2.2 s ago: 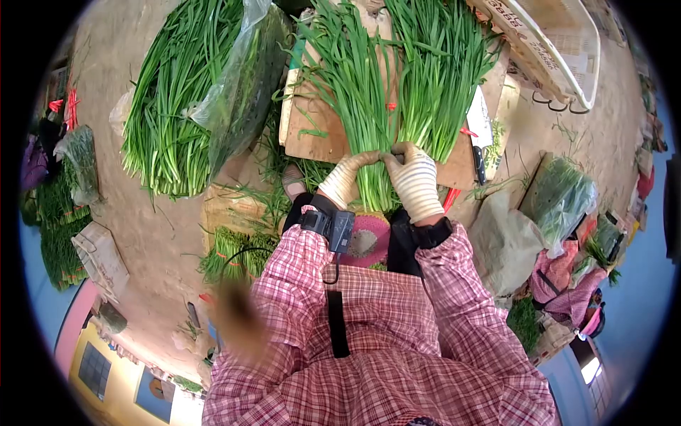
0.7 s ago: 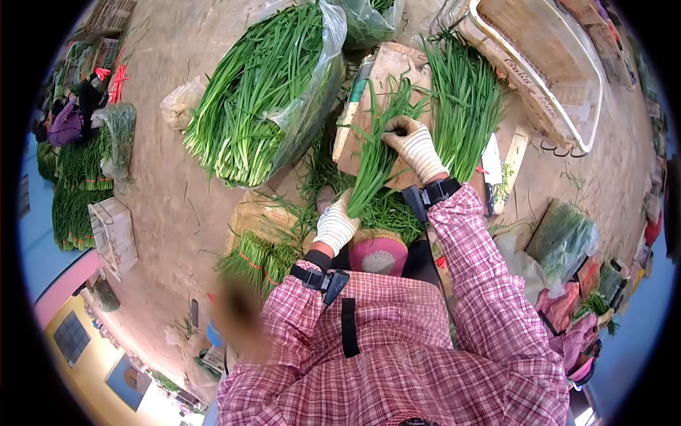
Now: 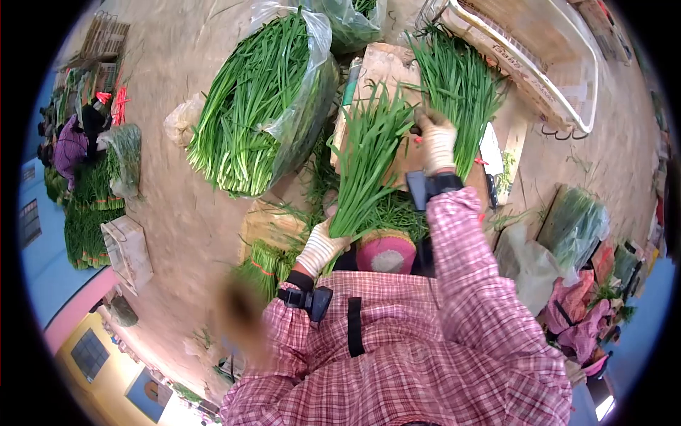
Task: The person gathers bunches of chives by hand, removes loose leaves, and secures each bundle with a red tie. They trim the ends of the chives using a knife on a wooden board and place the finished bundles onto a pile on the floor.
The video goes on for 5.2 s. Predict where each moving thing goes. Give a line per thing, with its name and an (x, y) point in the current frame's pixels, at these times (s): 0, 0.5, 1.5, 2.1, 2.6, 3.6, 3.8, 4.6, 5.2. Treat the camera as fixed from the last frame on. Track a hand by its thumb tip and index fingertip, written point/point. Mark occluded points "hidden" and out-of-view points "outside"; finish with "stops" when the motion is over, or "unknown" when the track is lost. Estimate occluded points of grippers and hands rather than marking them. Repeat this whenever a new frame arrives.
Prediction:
bunch of green chives: (367, 160) (365, 176) (295, 212) (456, 92) (463, 112) (446, 94) (446, 94) hidden hidden
bunch of green chives: hidden hidden hidden hidden hidden hidden hidden (192, 121) (208, 128)
left hand: (349, 235)/(350, 222) (342, 249)/(338, 223) (281, 297)/(276, 273) (475, 139)/(476, 131) (468, 156)/(436, 121) (376, 137)/(372, 117) (245, 161)/(241, 152) (206, 186)/(187, 190) (204, 158)/(188, 157)
right hand: (418, 111)/(415, 108) (377, 134)/(374, 133) (386, 123)/(385, 116) (449, 170)/(464, 150) (440, 160)/(444, 159) (448, 135)/(447, 130) (285, 104)/(279, 94) (192, 119)/(185, 115) (208, 147)/(188, 141)

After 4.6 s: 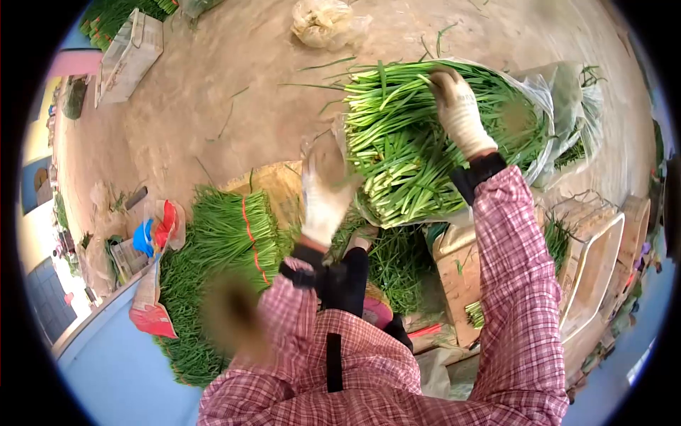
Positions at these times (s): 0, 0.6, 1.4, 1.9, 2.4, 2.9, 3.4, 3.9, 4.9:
bunch of green chives: (426, 87) (400, 94) (417, 101) (460, 134) (549, 229) (596, 314) (530, 322) (456, 352) (425, 380)
left hand: (360, 168)/(325, 135) (362, 113)/(343, 84) (376, 127)/(375, 110) (372, 128)/(374, 108) unknown
right hand: (428, 85)/(429, 71) (380, 111)/(364, 72) (394, 119)/(384, 94) (451, 136)/(453, 96) unknown

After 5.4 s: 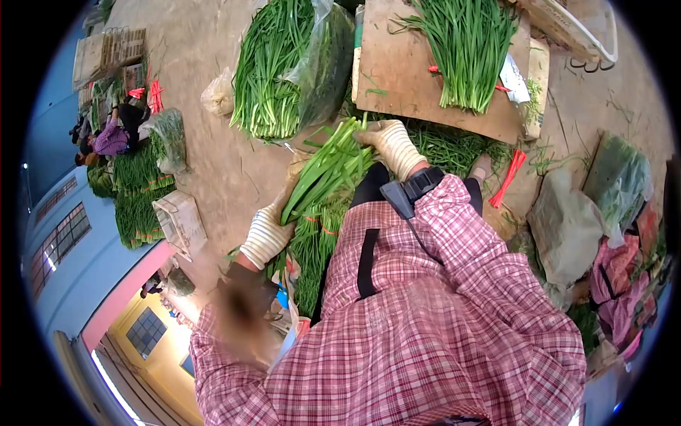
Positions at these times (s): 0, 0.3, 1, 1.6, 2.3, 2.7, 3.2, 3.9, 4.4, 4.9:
bunch of green chives: (314, 181) (290, 193) (301, 200) (315, 195) (335, 180) (338, 177) (298, 195) (315, 196) (312, 166) (312, 178)
left hand: (293, 220)/(292, 175) (267, 227)/(273, 188) (265, 226)/(282, 191) (284, 232)/(288, 185) (284, 219)/(316, 176) (278, 218)/(319, 179) (289, 234)/(295, 210) (304, 238)/(310, 216) (288, 228)/(298, 214) (304, 223)/(313, 209)
right hand: (358, 136)/(361, 132) (411, 90)/(411, 84) (341, 159)/(334, 145) (387, 150)/(388, 140) (415, 141)/(418, 139) (408, 129)/(407, 126) (459, 149)/(452, 149) (425, 138)/(418, 136) (402, 151)/(397, 139) (436, 118)/(434, 115)

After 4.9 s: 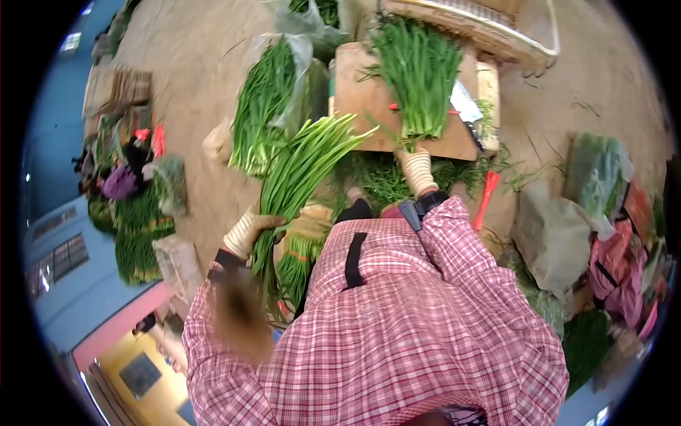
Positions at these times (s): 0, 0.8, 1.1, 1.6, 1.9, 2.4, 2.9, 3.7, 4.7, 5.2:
bunch of green chives: (289, 183) (300, 195) (270, 202) (307, 182) (318, 178) (312, 183) (258, 196) (275, 179) (318, 173) (335, 178)
left hand: (283, 217)/(291, 210) (289, 228)/(296, 217) (264, 229)/(276, 227) (293, 211)/(308, 215) (302, 208)/(317, 213) (297, 214)/(308, 220) (251, 221)/(263, 222) (269, 204)/(280, 208) (304, 204)/(310, 203) (317, 216)/(321, 214)
right hand: (397, 145)/(396, 144) (408, 131)/(405, 125) (430, 134)/(426, 132) (382, 133)/(379, 126) (389, 135)/(389, 131) (383, 136)/(383, 139) (447, 129)/(445, 133) (391, 128)/(388, 120) (365, 124)/(361, 121) (386, 158)/(389, 153)

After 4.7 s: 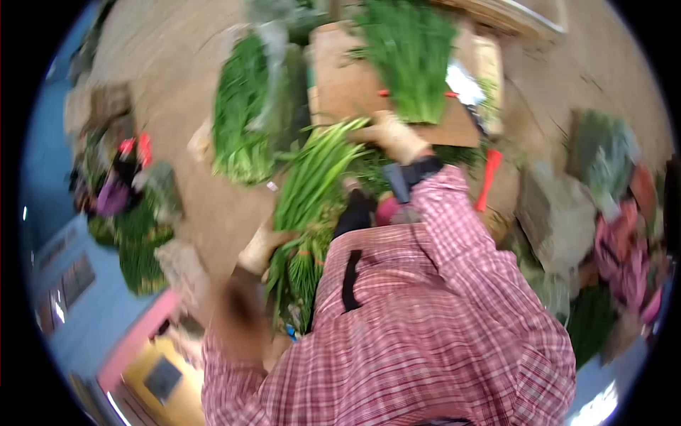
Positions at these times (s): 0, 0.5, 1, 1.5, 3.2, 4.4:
bunch of green chives: (303, 192) (323, 194) (272, 197) (329, 173) (369, 150) (356, 111)
left hand: (292, 231)/(299, 227) (308, 242)/(312, 235) (272, 231)/(274, 212) (312, 216)/(310, 171) (376, 149)/(362, 111) (383, 140)/(392, 137)
right hand: (351, 128)/(345, 122) (379, 164)/(381, 154) (387, 170)/(392, 154) (356, 101)/(347, 96) (406, 162)/(408, 148) (403, 134)/(403, 135)

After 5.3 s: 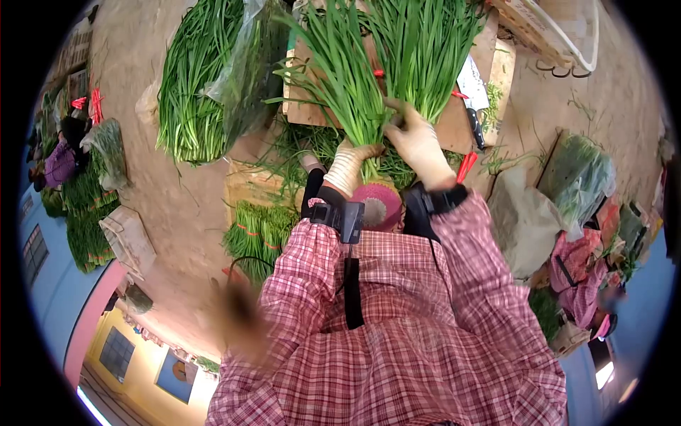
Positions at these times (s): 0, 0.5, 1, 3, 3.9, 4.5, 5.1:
bunch of green chives: (349, 85) (344, 88) (348, 90) (334, 74) (338, 89) (347, 90) (338, 87)
left hand: (379, 143)/(374, 128) (372, 145)/(367, 130) (365, 149)/(362, 136) (355, 142)/(352, 135) (365, 161)/(356, 143) (353, 153)/(364, 150) (353, 142)/(362, 139)
right hand: (388, 128)/(388, 113) (378, 122)/(379, 108) (452, 40)/(451, 36) (386, 144)/(376, 140) (362, 117)/(368, 117) (349, 189)/(351, 183) (376, 139)/(372, 129)

